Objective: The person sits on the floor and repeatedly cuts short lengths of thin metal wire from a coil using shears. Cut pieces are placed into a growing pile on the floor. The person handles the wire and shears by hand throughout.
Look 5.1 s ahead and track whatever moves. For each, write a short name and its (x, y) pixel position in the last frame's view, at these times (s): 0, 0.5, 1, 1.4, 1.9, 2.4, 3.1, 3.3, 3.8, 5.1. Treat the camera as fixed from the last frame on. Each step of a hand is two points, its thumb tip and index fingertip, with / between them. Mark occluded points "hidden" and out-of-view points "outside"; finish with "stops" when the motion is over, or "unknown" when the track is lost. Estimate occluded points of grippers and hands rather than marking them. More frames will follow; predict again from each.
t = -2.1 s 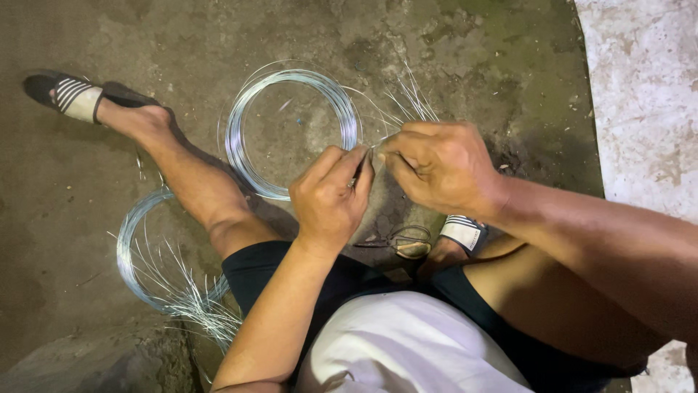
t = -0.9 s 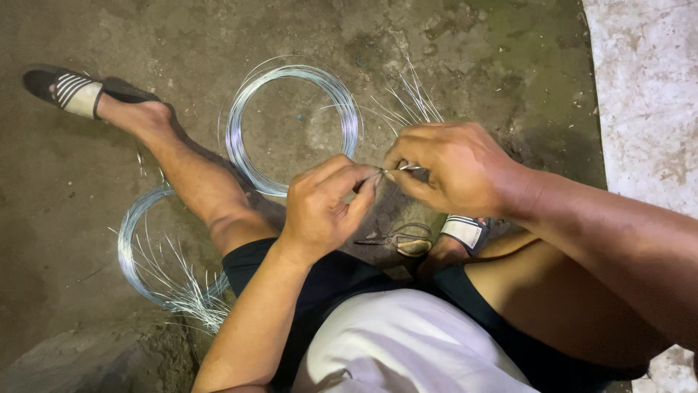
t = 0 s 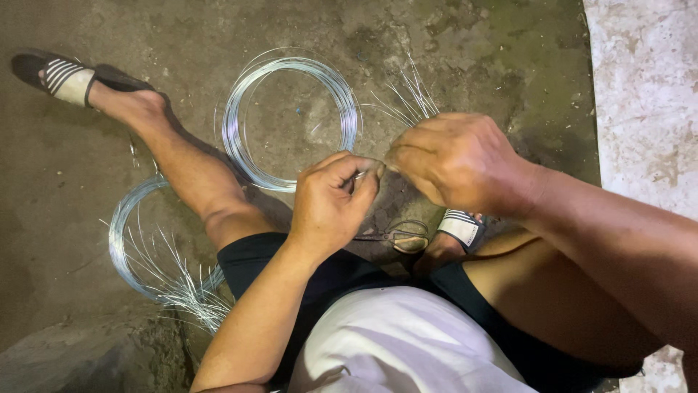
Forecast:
short looped wire piece: (377, 167) (396, 181) (383, 165) (390, 177) (381, 167) (387, 174) (387, 144) (377, 130) (349, 138) (244, 211)
left hand: (375, 174)/(378, 167) (383, 192)/(383, 180) (373, 177)/(373, 167) (379, 191)/(381, 177) (375, 175)/(375, 167) (382, 186)/(381, 176) (359, 166)/(349, 150) (362, 148)/(362, 128) (297, 99)/(309, 90) (240, 173)/(261, 172)
right hand: (404, 172)/(397, 160) (397, 167)/(400, 178) (392, 175)/(389, 160) (392, 184)/(394, 186) (396, 174)/(404, 164) (398, 175)/(398, 172) (395, 154)/(395, 145) (389, 140)/(398, 135) (386, 176)/(395, 170) (414, 229)/(407, 211)

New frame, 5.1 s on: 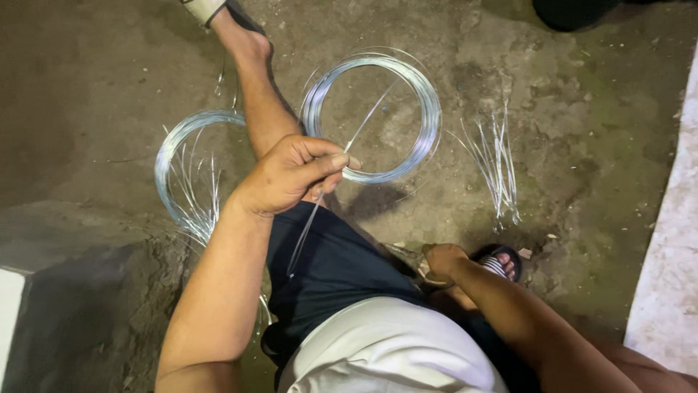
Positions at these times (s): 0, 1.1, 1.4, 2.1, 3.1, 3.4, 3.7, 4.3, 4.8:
metal shears with tan handle: (421, 267) (396, 190) (393, 187) (388, 202) (422, 260) (428, 263) stops
short looped wire piece: (322, 196) (331, 217) (332, 219) (308, 235) hidden hidden hidden hidden hidden
left hand: (338, 160)/(354, 167) (359, 179)/(375, 178) (361, 182)/(377, 181) (331, 175)/(343, 178) (237, 186)/(230, 178) (341, 168)/(334, 164) (343, 182)/(336, 179) (338, 168)/(326, 172) (329, 165)/(318, 161)
right hand: (429, 273)/(429, 253) (398, 217)/(388, 205) (386, 213)/(386, 201) (383, 217)/(392, 217) (425, 256)/(430, 252) (416, 244)/(424, 242) stops

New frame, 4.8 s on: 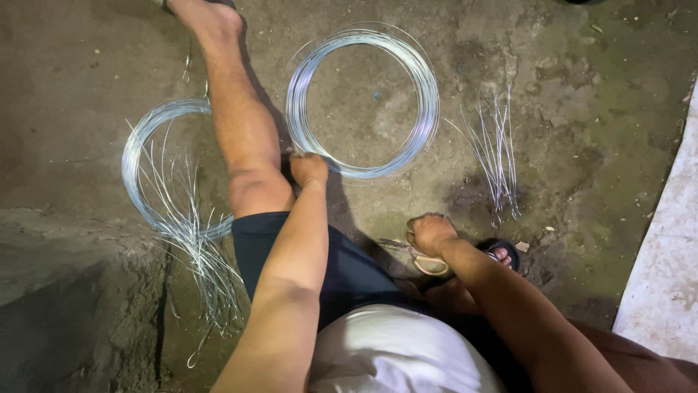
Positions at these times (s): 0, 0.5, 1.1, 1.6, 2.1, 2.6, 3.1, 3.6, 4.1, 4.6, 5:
short looped wire piece: hidden hidden hidden hidden hidden hidden hidden hidden (552, 199) (547, 196) (527, 186)
long thin wire strand: hidden (368, 188) (378, 199) (335, 190) (330, 174) (403, 218) (430, 327) (434, 306) (479, 289) (547, 263) (517, 258)
left hand: (308, 151)/(295, 145) (315, 159)/(315, 150) (281, 164)/(280, 152) (291, 173)/(289, 165) (412, 217)/(417, 206) (442, 212)/(472, 201) (486, 230)/(495, 231) (524, 225)/(541, 225) (582, 182)/(587, 159) (544, 191)/(554, 173) (524, 179)/(533, 166)
right hand: (406, 235)/(413, 232) (428, 154)/(417, 152) (479, 118)/(475, 106) (442, 138)/(467, 122) (356, 213)/(349, 197) (475, 363)/(472, 345) (480, 366)/(479, 356) (475, 346)/(480, 340) (536, 321)/(529, 311) (557, 261)/(544, 251) (525, 255)/(513, 249)

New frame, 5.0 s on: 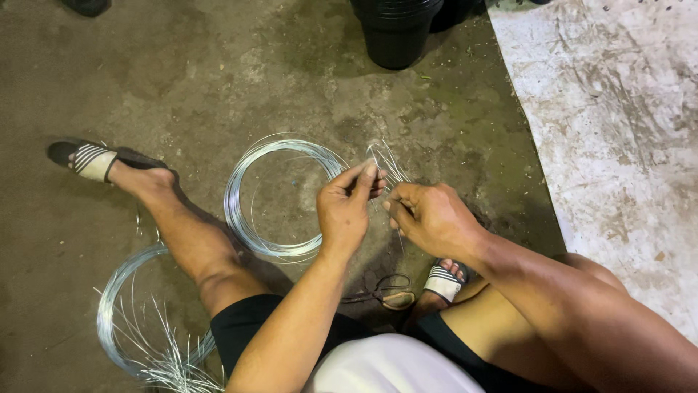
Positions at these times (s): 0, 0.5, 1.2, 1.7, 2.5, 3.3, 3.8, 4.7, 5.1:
short looped wire piece: (377, 171) (382, 177) (375, 175) (371, 181) (367, 185) (380, 205) (378, 210) (364, 197) (380, 210)
long thin wire strand: (393, 213) (378, 179) (367, 183) (364, 186) (363, 188) (376, 207) (375, 210) (362, 197) (373, 210)
left hand: (369, 168)/(376, 160) (369, 183)/(376, 175) (365, 191)/(360, 177) (361, 196)/(357, 185) (358, 191)/(359, 185) (369, 216)/(371, 206) (368, 222)/(371, 210) (359, 204)/(357, 197) (366, 218)/(368, 210)
right hand: (393, 207)/(390, 210) (386, 183)/(382, 177) (388, 165)/(391, 177) (394, 171)/(382, 175) (379, 183)/(376, 184) (382, 204)/(378, 203) (386, 201)/(383, 195) (376, 205)/(383, 202) (377, 200)/(373, 205)

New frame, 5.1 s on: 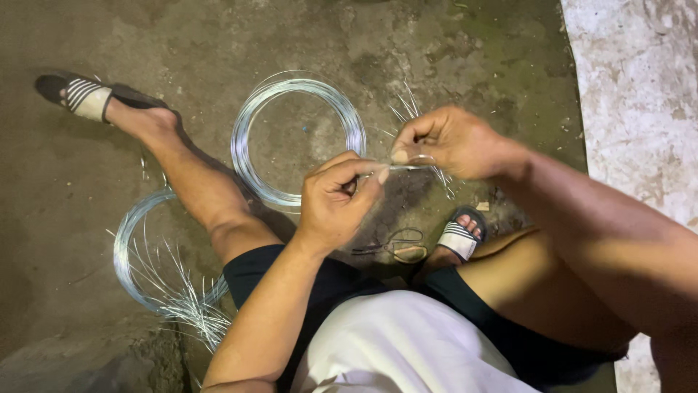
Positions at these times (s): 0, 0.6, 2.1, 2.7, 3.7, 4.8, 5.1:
short looped wire piece: (398, 167) (383, 160) (380, 165) (398, 182) (395, 186) (394, 180) (397, 187)
long thin wire strand: (390, 167) (381, 160) (378, 165) (395, 181) (393, 186) (392, 181) (394, 187)
left hand: (382, 177)/(384, 168) (375, 174)/(374, 162) (372, 173)/(374, 164) (386, 193)/(390, 182) (385, 195)/(386, 184) (387, 193)/(388, 182) (385, 198)/(388, 185)
right hand: (396, 156)/(391, 161) (397, 160)/(394, 157) (390, 177)/(396, 161) (396, 176)/(399, 190) (402, 196)/(398, 196) (404, 180)/(405, 185) (405, 177)/(403, 193)

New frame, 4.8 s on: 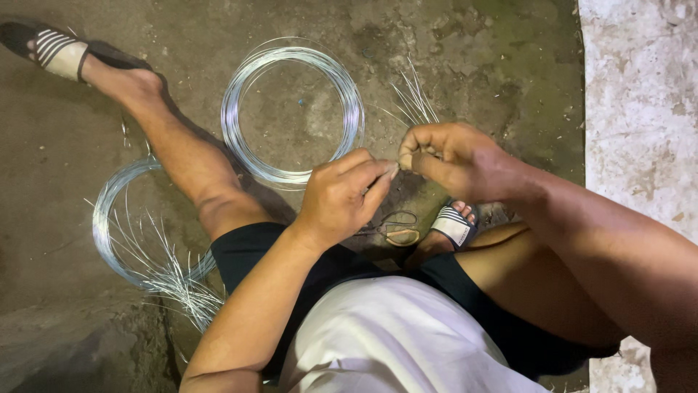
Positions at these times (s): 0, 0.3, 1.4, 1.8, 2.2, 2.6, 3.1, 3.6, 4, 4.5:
metal shears with tan handle: (389, 228) (389, 228) (389, 228) (389, 228) (389, 228) (389, 228) (394, 224) (369, 175) (326, 157) (322, 160)
short looped wire piece: (398, 164) (399, 171) (362, 142) (351, 156) (298, 160) (253, 228) (244, 234) (252, 234) (256, 237) (256, 241)
long thin wire strand: (396, 165) (397, 171) (337, 119) (325, 126) (288, 137) (247, 148) (248, 155) (269, 165) (280, 172) (283, 175)
left hand: (390, 177)/(392, 165) (387, 183)/(392, 169) (307, 80)/(321, 74) (287, 78)/(299, 73) (278, 107)/(291, 102) (250, 163)/(262, 150) (248, 181)/(251, 150) (271, 190)/(277, 151) (278, 194)/(289, 155) (280, 199)/(292, 161)
right hand: (407, 164)/(408, 170) (408, 161)/(405, 178) (392, 176)/(389, 180) (394, 227)/(392, 231) (404, 240)/(386, 209) (421, 224)/(416, 210) (402, 219)/(398, 209) (378, 193)/(375, 189) (335, 180)/(322, 174) (331, 185)/(334, 178)

